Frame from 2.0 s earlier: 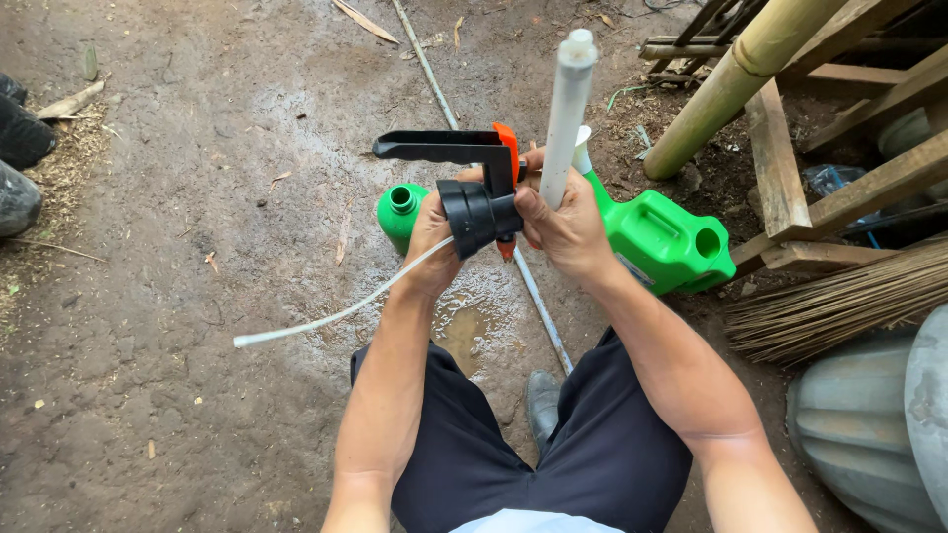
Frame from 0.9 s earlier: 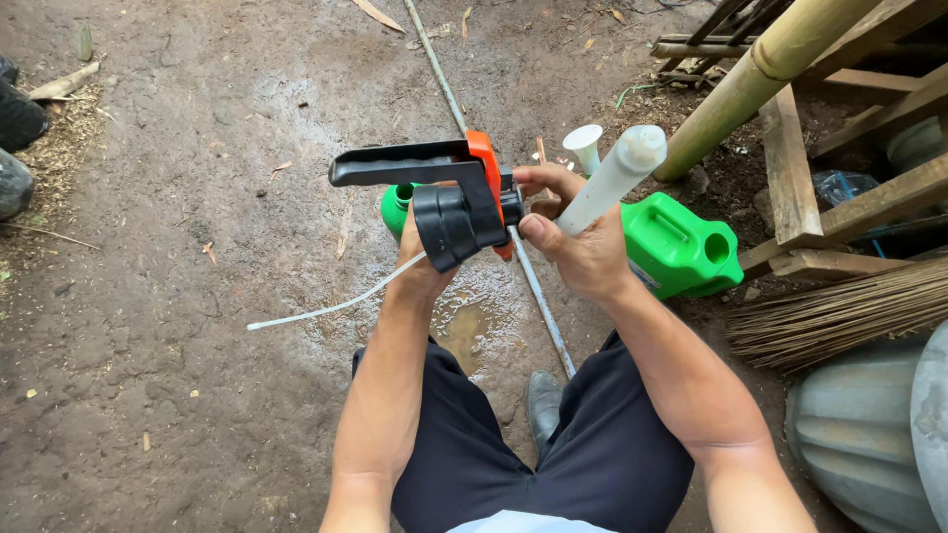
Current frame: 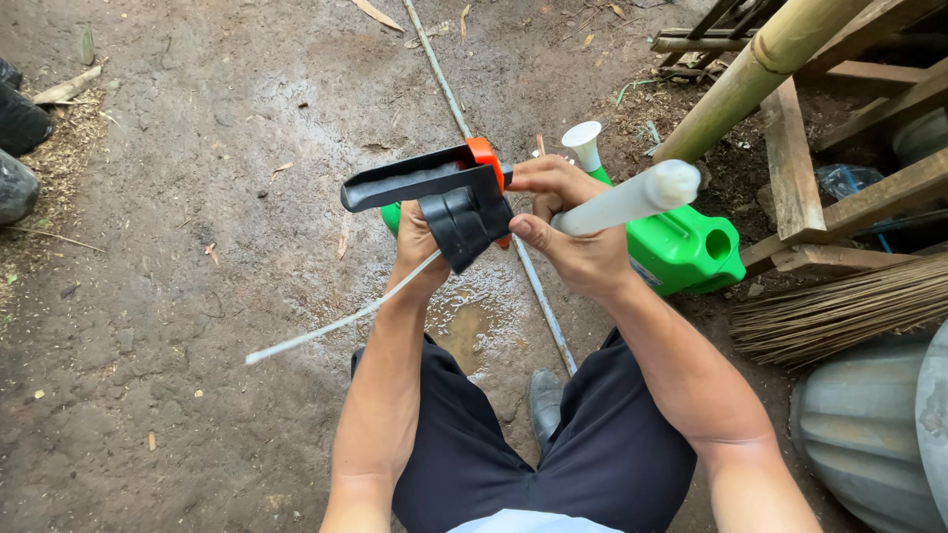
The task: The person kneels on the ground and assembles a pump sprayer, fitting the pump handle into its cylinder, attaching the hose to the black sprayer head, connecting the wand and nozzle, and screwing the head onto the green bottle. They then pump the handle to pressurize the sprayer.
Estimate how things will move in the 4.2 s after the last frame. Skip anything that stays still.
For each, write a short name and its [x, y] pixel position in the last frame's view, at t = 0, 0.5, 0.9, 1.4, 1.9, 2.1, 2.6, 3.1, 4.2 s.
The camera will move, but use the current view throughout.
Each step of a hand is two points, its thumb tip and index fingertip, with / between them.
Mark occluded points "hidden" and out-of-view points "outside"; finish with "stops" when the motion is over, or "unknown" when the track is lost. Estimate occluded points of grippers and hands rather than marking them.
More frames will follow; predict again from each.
black and orange sprayer head with dip tube: [465, 207] [471, 195] [417, 164] [366, 149] [363, 135] [361, 137] [287, 148] [337, 177] [459, 215]
translucent white pump cylinder: [622, 203] [584, 159] [527, 88] [448, 214] [439, 214] [435, 217] [376, 200] [390, 238] [430, 290]
metal pump rod with orange handle: hidden hidden [538, 215] [504, 240] [476, 261] [480, 274] [512, 347] [544, 246] [493, 190]
round black pump cap: [505, 178] hidden hidden hidden hidden hidden hidden hidden [503, 201]
small dark piston plug: hidden hidden hidden hidden hidden hidden [460, 295] [481, 195] [425, 126]
left hand: [484, 215]/[489, 180] [464, 196]/[475, 169] [414, 177]/[442, 137] [381, 161]/[403, 160] [365, 143]/[395, 151] [363, 141]/[388, 144] [302, 149]/[323, 154] [365, 172]/[391, 175] [461, 216]/[500, 201]
right hand: [513, 227]/[515, 189] [514, 201]/[524, 172] [525, 180]/[511, 151] [454, 236]/[457, 243] [476, 275]/[463, 278] [487, 296]/[474, 298] [532, 371]/[513, 367] [569, 279]/[560, 253] [490, 254]/[492, 185]

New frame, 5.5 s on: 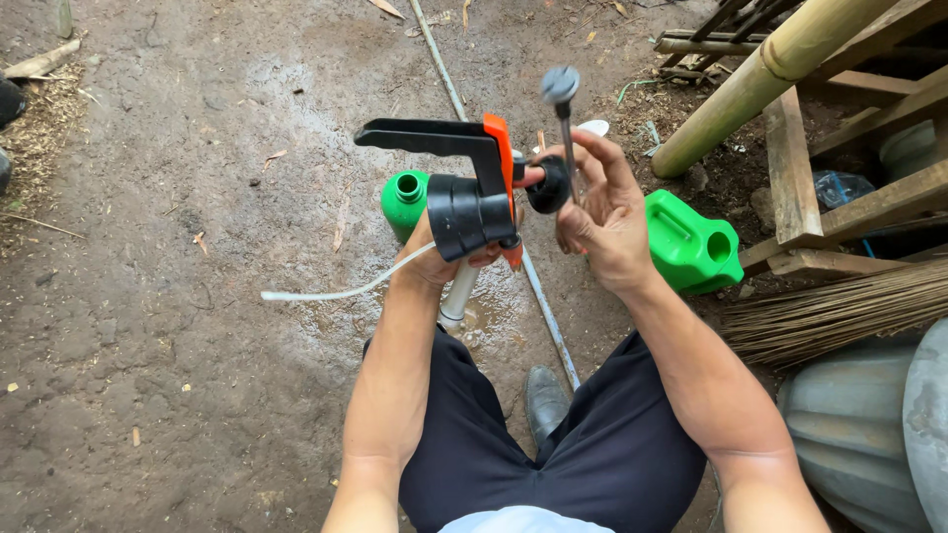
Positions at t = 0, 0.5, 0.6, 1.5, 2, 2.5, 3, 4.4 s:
black and orange sprayer head with dip tube: [476, 204] [444, 161] [446, 162] [454, 166] [433, 165] [434, 169] [542, 188] [505, 247]
translucent white pump cylinder: [464, 281] [464, 254] [464, 255] [468, 260] [464, 256] [463, 257] [481, 256] [475, 287]
metal pump rod with orange handle: [570, 166] [609, 150] [604, 162] [593, 242] [579, 239] [585, 238] [629, 217] [587, 293]
round black pump cap: [548, 184] [502, 135] [503, 138] [512, 142] [496, 137] [499, 139] [590, 137] [551, 262]
small dark piston plug: [560, 86] [633, 51] [619, 73] [597, 168] [572, 160] [584, 160] [590, 130] [568, 240]
left hand: [504, 213]/[534, 175] [440, 165]/[483, 131] [444, 167]/[484, 131] [454, 173]/[494, 133] [433, 170]/[476, 128] [437, 168]/[480, 128] [535, 189]/[536, 206] [487, 236]/[457, 213]
right hand: [568, 210]/[575, 149] [623, 148]/[589, 149] [625, 148]/[590, 149] [596, 184]/[577, 190] [574, 172]/[552, 180] [580, 177]/[559, 180] [579, 161]/[576, 144] [555, 235]/[557, 238]

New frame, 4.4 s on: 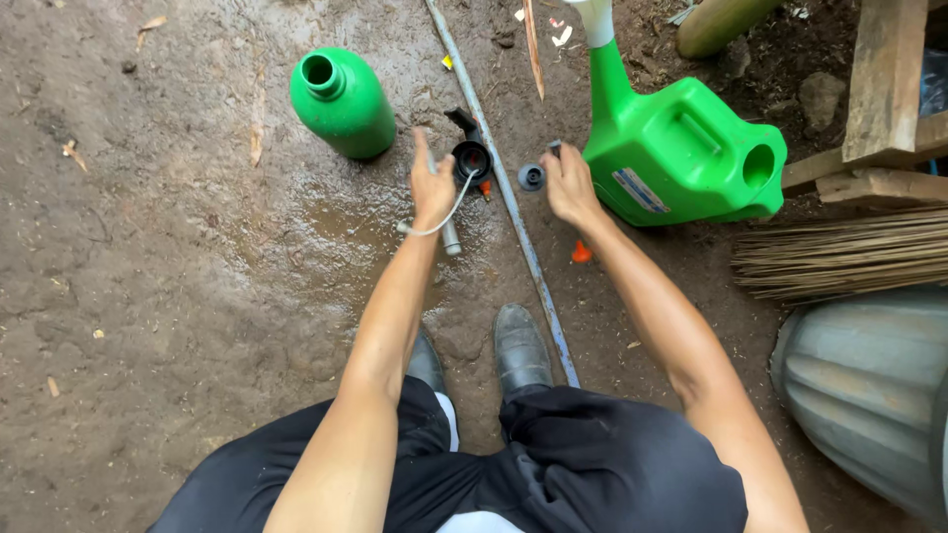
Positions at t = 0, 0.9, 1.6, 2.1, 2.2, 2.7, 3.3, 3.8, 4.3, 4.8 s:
translucent white pump cylinder: [440, 207] [532, 219] [511, 258] stops
metal pump rod with orange handle: [573, 219] [583, 208] [510, 264] [411, 356] [127, 142] [480, 93] [475, 42] outside outside outside
small dark piston plug: [554, 150] [599, 155] [648, 206] [703, 265] [718, 280] hidden hidden [483, 20] [475, 14] [473, 26]
left hand: [450, 143]/[408, 111] [544, 218]/[528, 192] [465, 265]/[426, 239] [316, 351]/[257, 357] [105, 224]/[63, 276] [447, 123]/[434, 140] [496, 58]/[503, 69] outside/[492, 2] [473, 1]/[479, 4] [479, 17]/[482, 9]
right hand: [537, 143]/[540, 146] [586, 156]/[579, 170] [582, 299]/[601, 297] [637, 370]/[623, 365] [688, 277]/[700, 282] [536, 182]/[539, 170] [486, 95]/[493, 89] [473, 15]/[470, 6] [473, 22]/[481, 20] [473, 27]/[475, 28]

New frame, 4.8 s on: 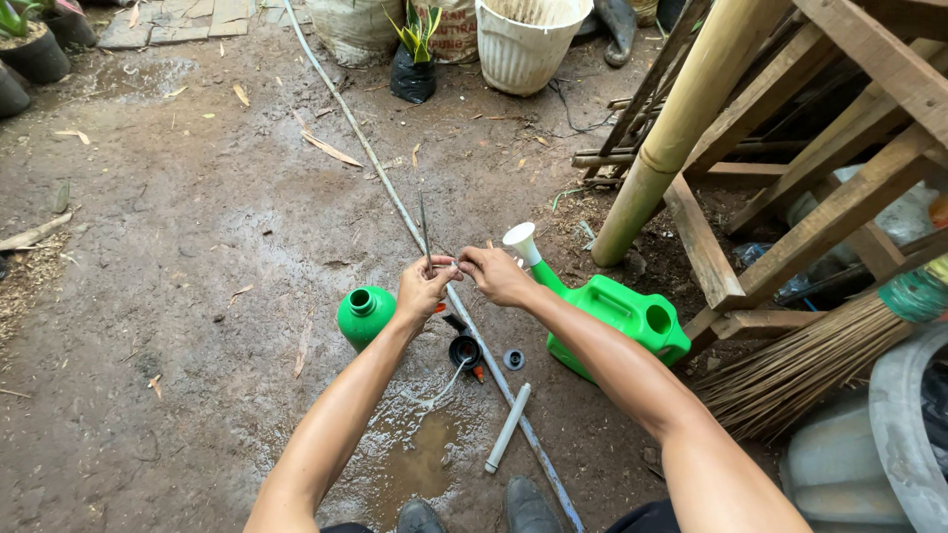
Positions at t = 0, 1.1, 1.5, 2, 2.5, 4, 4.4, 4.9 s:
metal pump rod with orange handle: [427, 252] [404, 260] [428, 254] [429, 257] [434, 262] [442, 262] [438, 278] [472, 317]
small dark piston plug: [456, 264] hidden hidden [456, 280] [459, 284] hidden hidden hidden
left hand: [459, 259]/[461, 255] [438, 260]/[435, 257] [461, 260]/[458, 259] [461, 265]/[458, 266] [464, 271]/[459, 274] [472, 273]/[470, 277] [457, 296]/[453, 304] [477, 345]/[476, 348]
right hand: [457, 264]/[458, 265] [433, 267]/[436, 265] [454, 272]/[458, 276] [456, 280]/[462, 278] [459, 289]/[469, 282] [456, 291]/[467, 282] [463, 313]/[470, 302] [526, 378]/[524, 370]

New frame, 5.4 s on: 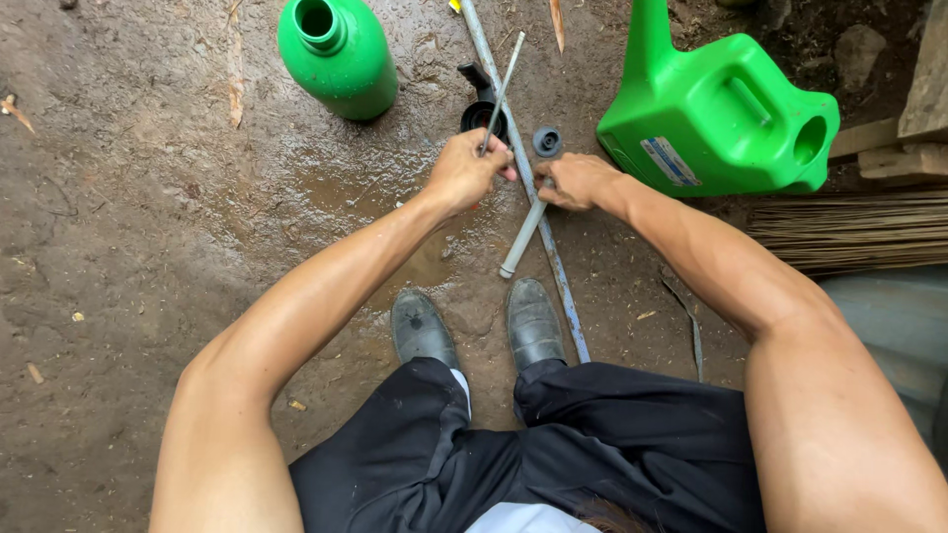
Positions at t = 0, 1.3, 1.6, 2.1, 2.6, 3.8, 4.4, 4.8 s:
metal pump rod with orange handle: [498, 107] outside outside outside [475, 14] outside outside outside
round black pump cap: [547, 142] outside outside outside [482, 36] outside outside outside
left hand: [509, 153]/[507, 158] [435, 46]/[413, 37] [437, 44]/[408, 34] [452, 37]/[427, 18] [478, 28]/outside outside outside outside
right hand: [540, 196]/[541, 185] outside outside outside [487, 56]/[482, 6] [465, 8]/outside outside unknown

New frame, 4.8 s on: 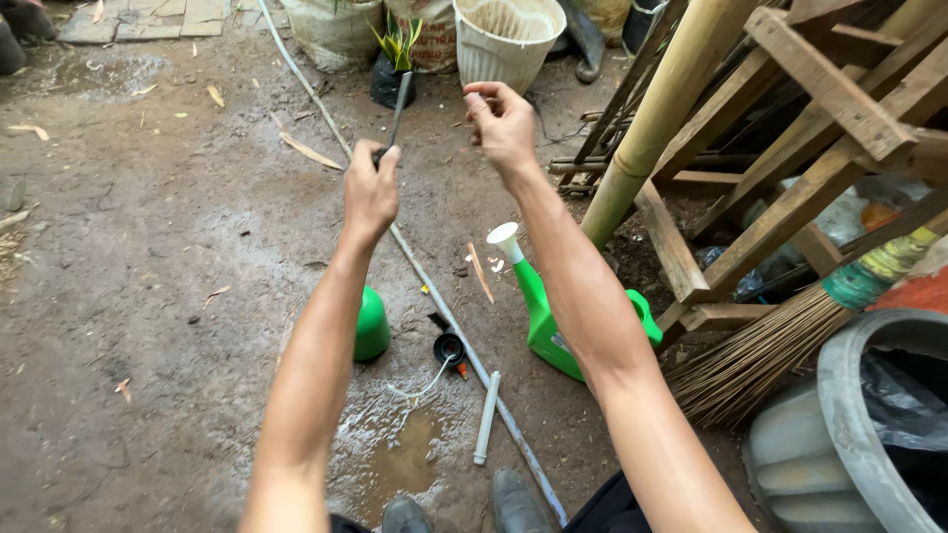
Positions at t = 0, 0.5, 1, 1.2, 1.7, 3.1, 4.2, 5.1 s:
metal pump rod with orange handle: [394, 133] [403, 194] [431, 191] [431, 189] [434, 189] [430, 221] [446, 198] [429, 197]
round black pump cap: [382, 155] [380, 206] [403, 206] [402, 205] [400, 207] [402, 229] [420, 208] [391, 211]
small dark piston plug: [471, 215] [495, 173] [486, 145] [487, 144] [483, 150] [488, 195] [510, 176] [509, 170]
left hand: [399, 133]/[387, 142] [401, 207]/[393, 204] [418, 210]/[413, 210] [418, 208]/[412, 210] [419, 210]/[415, 210] [420, 236]/[415, 232] [412, 192]/[408, 192] [393, 190]/[398, 192]
right hand: [464, 93]/[460, 89] [498, 165]/[495, 163] [494, 140]/[501, 142] [492, 137]/[502, 139] [486, 144]/[498, 142] [458, 207]/[471, 212] [487, 167]/[500, 179] [487, 158]/[498, 175]

